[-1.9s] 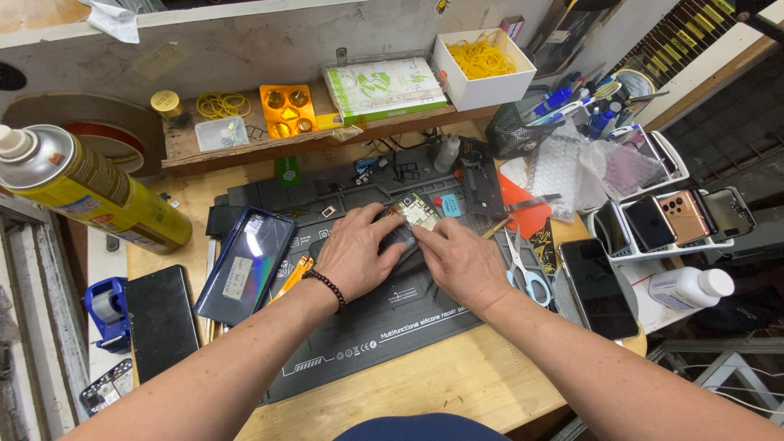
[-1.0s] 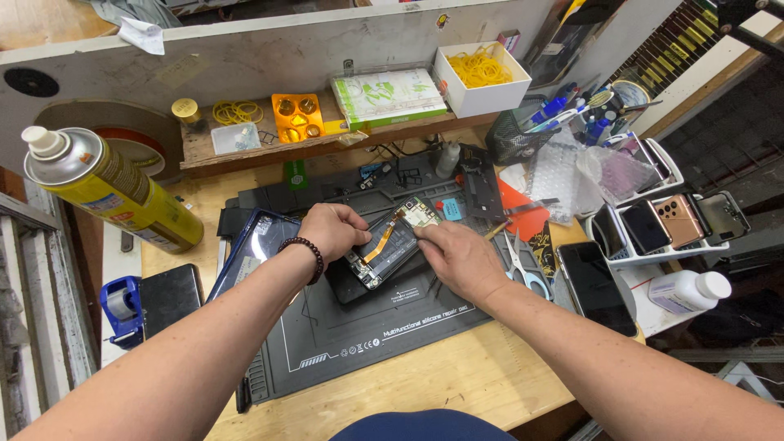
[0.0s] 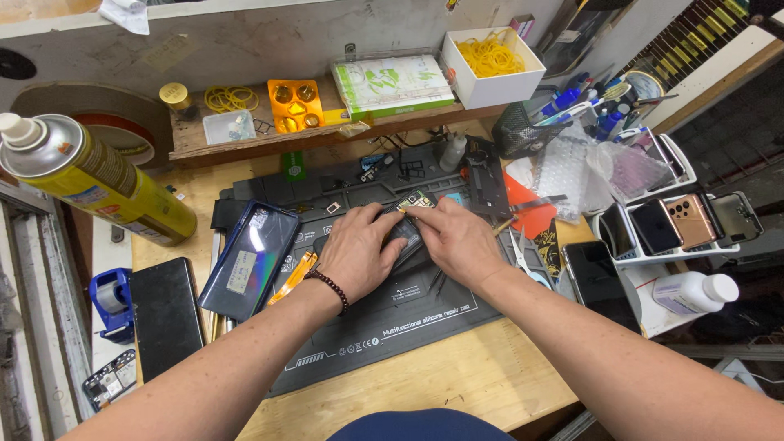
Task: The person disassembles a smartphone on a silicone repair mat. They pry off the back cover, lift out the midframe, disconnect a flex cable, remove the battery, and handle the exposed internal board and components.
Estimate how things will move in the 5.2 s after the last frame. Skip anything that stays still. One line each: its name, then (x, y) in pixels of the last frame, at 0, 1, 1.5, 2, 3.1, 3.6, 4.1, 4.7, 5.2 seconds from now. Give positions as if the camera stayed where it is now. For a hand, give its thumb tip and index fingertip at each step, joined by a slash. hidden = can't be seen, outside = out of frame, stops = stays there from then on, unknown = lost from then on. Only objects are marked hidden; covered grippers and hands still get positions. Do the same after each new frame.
left hand: (402, 243)/(398, 213) (411, 261)/(398, 219) stops

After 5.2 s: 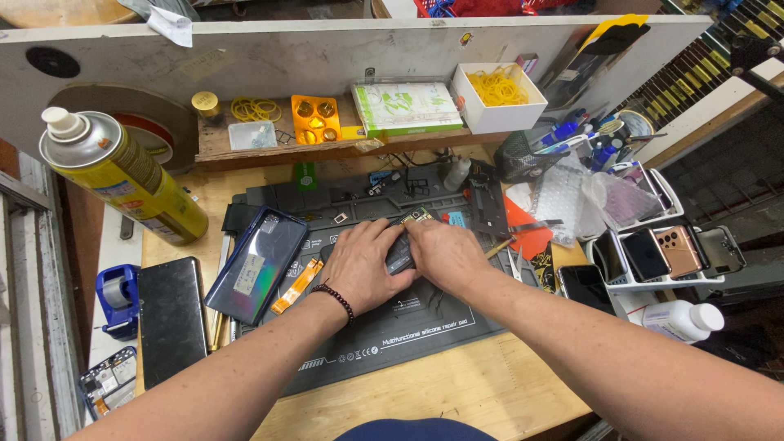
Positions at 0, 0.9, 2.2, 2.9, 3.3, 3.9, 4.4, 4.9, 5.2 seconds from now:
opened smartphone with exposed board and orange flex cable: (399, 250) (402, 238) (392, 232) (409, 239) (414, 240) (410, 223) (397, 234) (394, 231) (394, 228)
left hand: (413, 276)/(399, 227) (405, 272)/(383, 225) (374, 199)/(376, 210) (388, 206)/(396, 220) (389, 205)/(396, 215) (368, 229)/(357, 173) (391, 236)/(393, 221) (383, 231)/(374, 224) (387, 225)/(380, 221)
right hand: (414, 239)/(411, 224) (442, 219)/(441, 238) (414, 201)/(404, 208) (401, 203)/(400, 192) (398, 204)/(398, 194) (400, 254)/(403, 202) (408, 253)/(392, 234) (410, 238)/(403, 215) (412, 235)/(402, 216)

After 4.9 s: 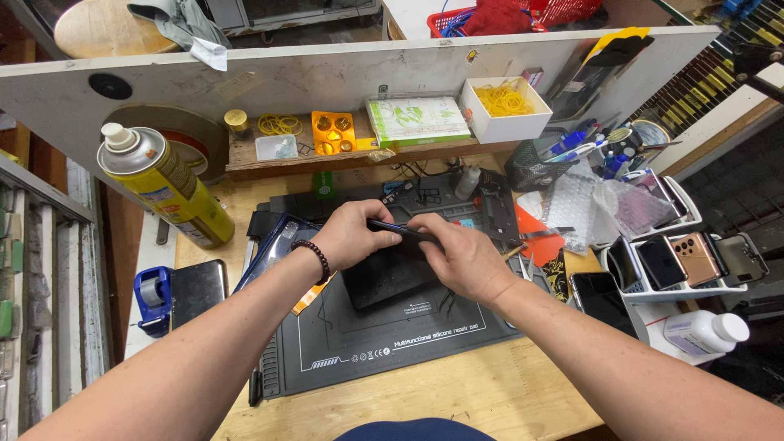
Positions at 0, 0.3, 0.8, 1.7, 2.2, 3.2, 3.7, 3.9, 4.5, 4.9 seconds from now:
left hand: (397, 240)/(389, 233) (401, 234)/(394, 231) (405, 219)/(396, 227) (403, 240)/(394, 233) (403, 236)/(394, 231) stops
right hand: (423, 246)/(415, 224) (425, 243)/(415, 225) (427, 243)/(418, 223) (424, 249)/(413, 230) (423, 244)/(413, 226) (418, 229)/(420, 236) stops

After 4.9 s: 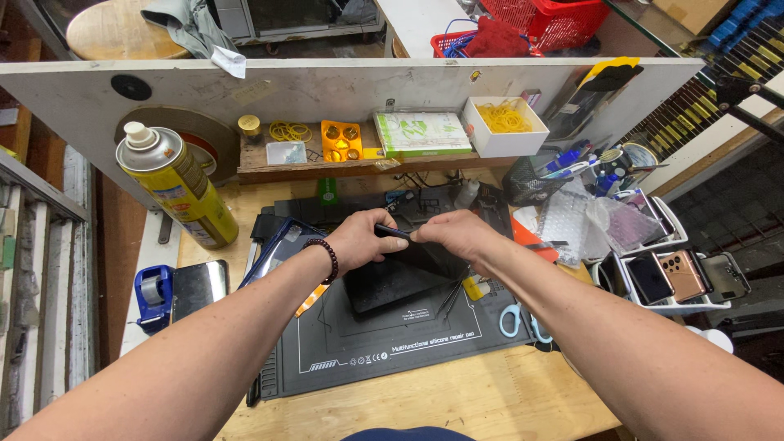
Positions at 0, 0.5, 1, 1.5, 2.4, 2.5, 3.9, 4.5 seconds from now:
left hand: (406, 245)/(395, 240) (406, 245)/(395, 239) (406, 244)/(395, 239) (405, 244)/(396, 238) (403, 246)/(393, 240) (404, 244)/(395, 239) (401, 230)/(410, 225) (396, 232)/(413, 216)
right hand: (418, 238)/(420, 244) (418, 237)/(421, 243) (418, 237)/(419, 243) (418, 237)/(420, 243) (416, 237)/(421, 245) (415, 236)/(420, 245) (412, 225)/(416, 216) (423, 213)/(423, 208)

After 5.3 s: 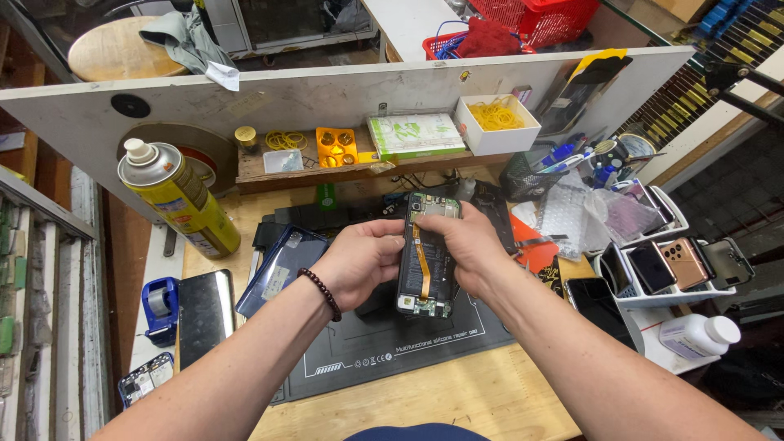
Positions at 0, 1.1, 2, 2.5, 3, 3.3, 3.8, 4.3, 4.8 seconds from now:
opened smartphone with exposed board and orange flex cable: (429, 255) (407, 253) (404, 265) (408, 276) stops
thin black tweezers: (452, 297) (452, 297) (424, 258) (410, 238) (409, 249) stops
left hand: (404, 237)/(416, 226) (386, 234)/(392, 227) (406, 296)/(382, 248) (411, 307)/(393, 255) stops
right hand: (421, 217)/(428, 208) (443, 213)/(449, 214) (444, 276)/(452, 262) (419, 242)/(414, 240) (421, 252)/(414, 248) stops

